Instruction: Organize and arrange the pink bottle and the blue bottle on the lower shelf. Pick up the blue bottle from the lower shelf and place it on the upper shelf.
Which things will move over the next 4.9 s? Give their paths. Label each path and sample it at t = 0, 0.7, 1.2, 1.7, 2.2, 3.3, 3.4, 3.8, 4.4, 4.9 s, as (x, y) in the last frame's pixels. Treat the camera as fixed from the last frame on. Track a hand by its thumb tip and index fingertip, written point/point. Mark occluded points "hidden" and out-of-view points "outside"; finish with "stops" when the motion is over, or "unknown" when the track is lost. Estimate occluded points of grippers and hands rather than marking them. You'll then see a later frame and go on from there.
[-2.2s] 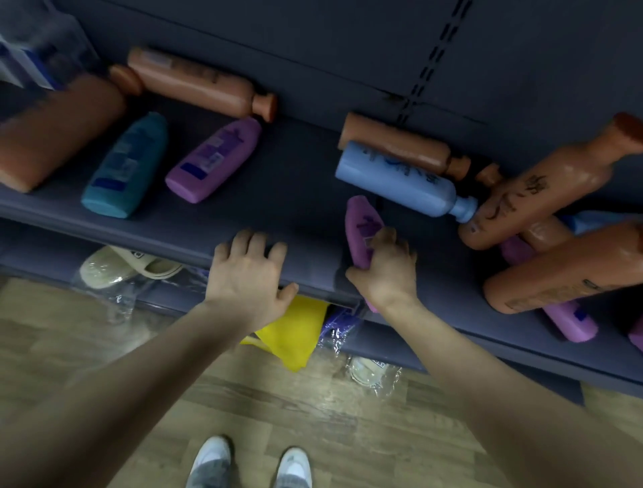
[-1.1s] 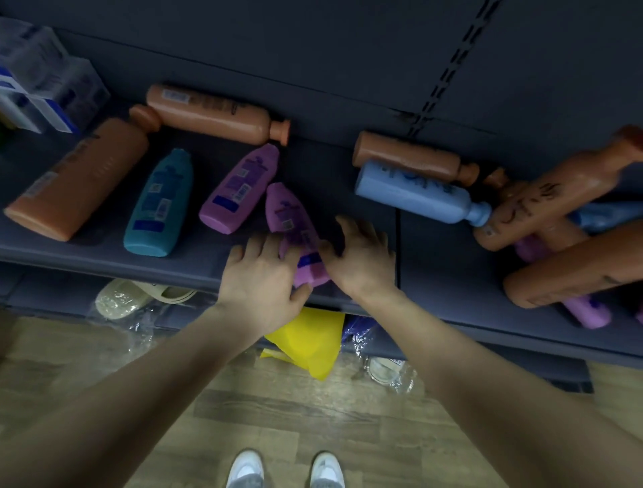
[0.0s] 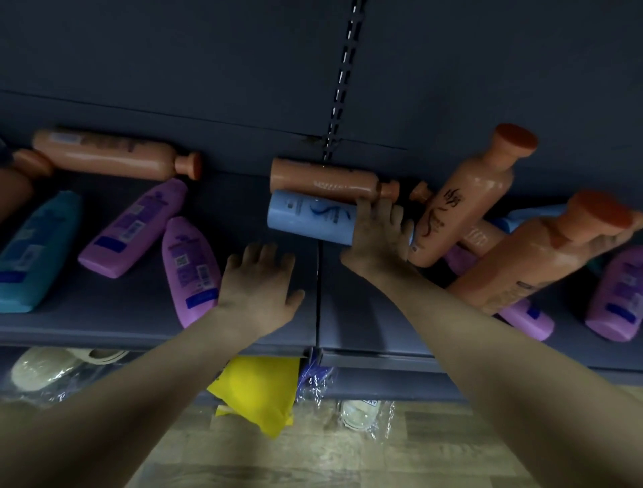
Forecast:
light blue shampoo bottle: (332, 220) (321, 242) (295, 272) (323, 374) hidden hidden hidden hidden hidden hidden
left hand: (306, 284)/(290, 245) (282, 304)/(267, 263) (185, 370)/(223, 257) (230, 412)/(276, 291) unknown
right hand: (347, 253)/(361, 197) (333, 273)/(345, 227) (316, 320)/(329, 259) (365, 442)/(349, 302) unknown

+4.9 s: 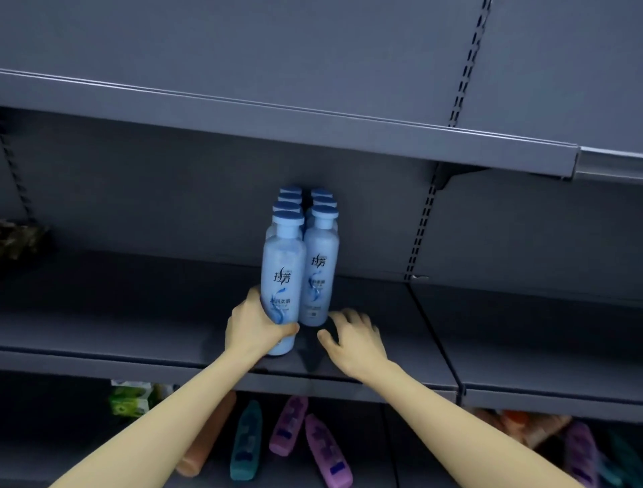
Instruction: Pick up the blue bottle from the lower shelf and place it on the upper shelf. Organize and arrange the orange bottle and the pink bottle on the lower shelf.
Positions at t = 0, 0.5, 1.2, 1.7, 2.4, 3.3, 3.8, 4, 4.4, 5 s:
left hand: (299, 327)/(271, 299) (292, 328)/(269, 296) (291, 326)/(268, 294) (291, 328)/(269, 294) (279, 348)/(254, 323) outside/(412, 471) outside outside outside outside
right hand: (320, 328)/(328, 312) (318, 334)/(330, 317) (317, 340)/(328, 323) (319, 339)/(331, 322) (331, 355)/(342, 334) outside outside outside outside outside

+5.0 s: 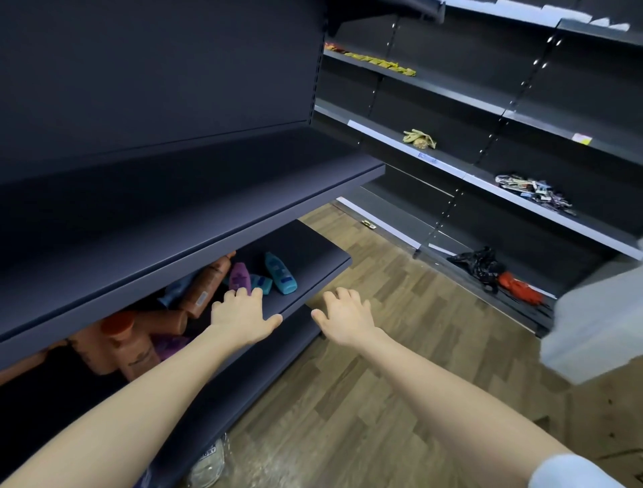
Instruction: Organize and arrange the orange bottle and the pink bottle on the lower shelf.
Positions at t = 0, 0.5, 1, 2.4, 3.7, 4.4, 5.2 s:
orange shampoo bottle: (134, 351) (134, 351) (134, 351) (130, 350) (14, 420) outside outside
pink bottle: (170, 347) (170, 347) (170, 347) (175, 347) (86, 400) (81, 401) (90, 400)
pink bottle: (239, 279) (239, 279) (239, 279) (239, 279) (239, 279) (239, 279) (239, 294)
left hand: (281, 312)/(257, 294) (294, 291)/(270, 274) (289, 282)/(260, 273) (179, 368)/(116, 383) (72, 424)/(9, 445) (68, 446)/(18, 464) (237, 317)/(213, 307)
right hand: (315, 307)/(327, 301) (318, 279)/(327, 274) (301, 271)/(302, 263) (195, 365)/(186, 343) (107, 414)/(102, 380) (112, 409)/(110, 378) (244, 298)/(248, 283)

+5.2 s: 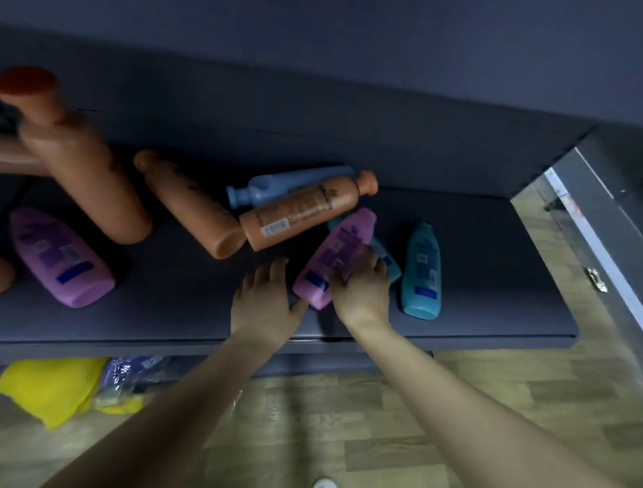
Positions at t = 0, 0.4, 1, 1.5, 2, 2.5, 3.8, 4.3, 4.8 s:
pink bottle: (335, 258) (343, 254) (485, 272) (490, 285) (493, 290) stops
orange shampoo bottle: (304, 209) (304, 209) (304, 209) (304, 209) (304, 209) (308, 207) (478, 234) (597, 231) (585, 241)
left hand: (305, 291)/(283, 248) (338, 314)/(321, 271) (476, 315)/(464, 282) (453, 305)/(441, 268) (351, 268)/(339, 231) (290, 242)/(284, 187) (455, 282)/(432, 243) (540, 286)/(521, 234) (472, 280)/(451, 235)
right hand: (333, 270)/(359, 250) (323, 270)/(349, 260) (479, 282)/(490, 270) (489, 293)/(499, 282) (369, 264)/(379, 230) (328, 268)/(339, 236) (436, 263)/(446, 263) (540, 256)/(554, 256) (538, 266)/(573, 259)

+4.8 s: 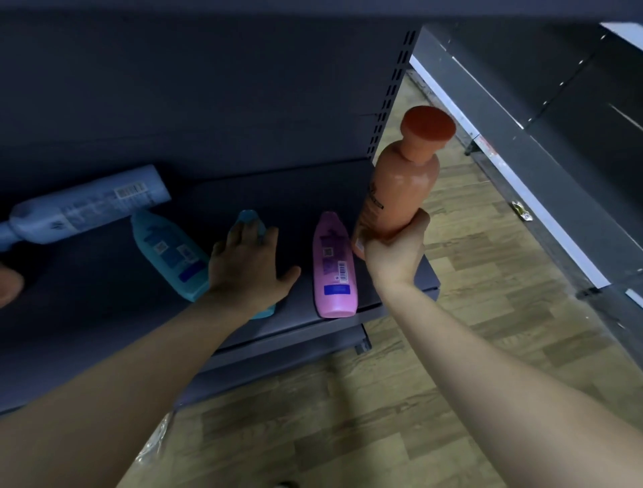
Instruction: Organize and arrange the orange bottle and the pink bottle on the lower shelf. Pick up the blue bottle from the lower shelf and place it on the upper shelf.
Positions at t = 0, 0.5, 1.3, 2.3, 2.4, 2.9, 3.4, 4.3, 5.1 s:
orange shampoo bottle: (398, 191) (401, 208) (389, 229) stops
light blue shampoo bottle: (82, 206) (82, 206) (82, 206) (82, 206) (88, 204) (101, 211) (80, 213) (34, 291) outside
left hand: (299, 263)/(273, 218) (287, 268)/(260, 224) (112, 321)/(83, 270) (36, 262)/outside (34, 260)/outside (28, 257)/outside outside outside outside
right hand: (363, 230)/(399, 212) (359, 246)/(395, 236) (136, 315)/(151, 255) (88, 240)/(62, 187) (85, 235)/(52, 183) (87, 230)/(44, 192) (84, 229)/(51, 185) (4, 346)/(43, 280) unknown

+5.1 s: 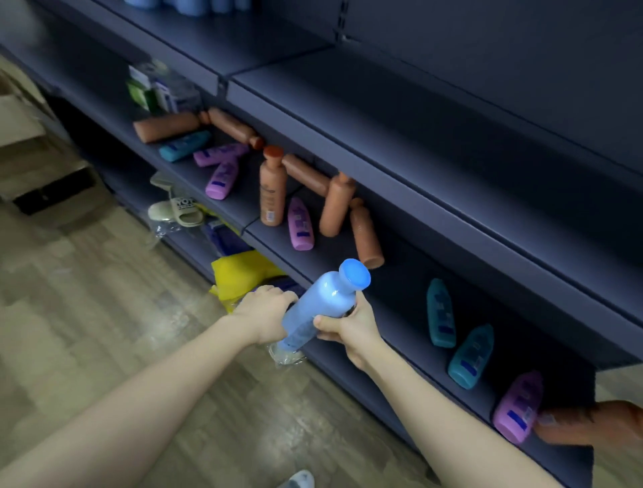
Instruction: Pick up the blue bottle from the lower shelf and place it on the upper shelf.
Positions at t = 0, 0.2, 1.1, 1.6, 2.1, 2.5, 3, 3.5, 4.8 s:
light blue shampoo bottle: (320, 306) (256, 308) outside outside outside outside outside outside outside
left hand: (286, 324)/(294, 301) (234, 355)/(234, 312) outside outside outside outside outside outside (8, 28)/(16, 1)
right hand: (313, 324)/(323, 291) (234, 330)/(253, 292) outside outside outside outside outside outside outside

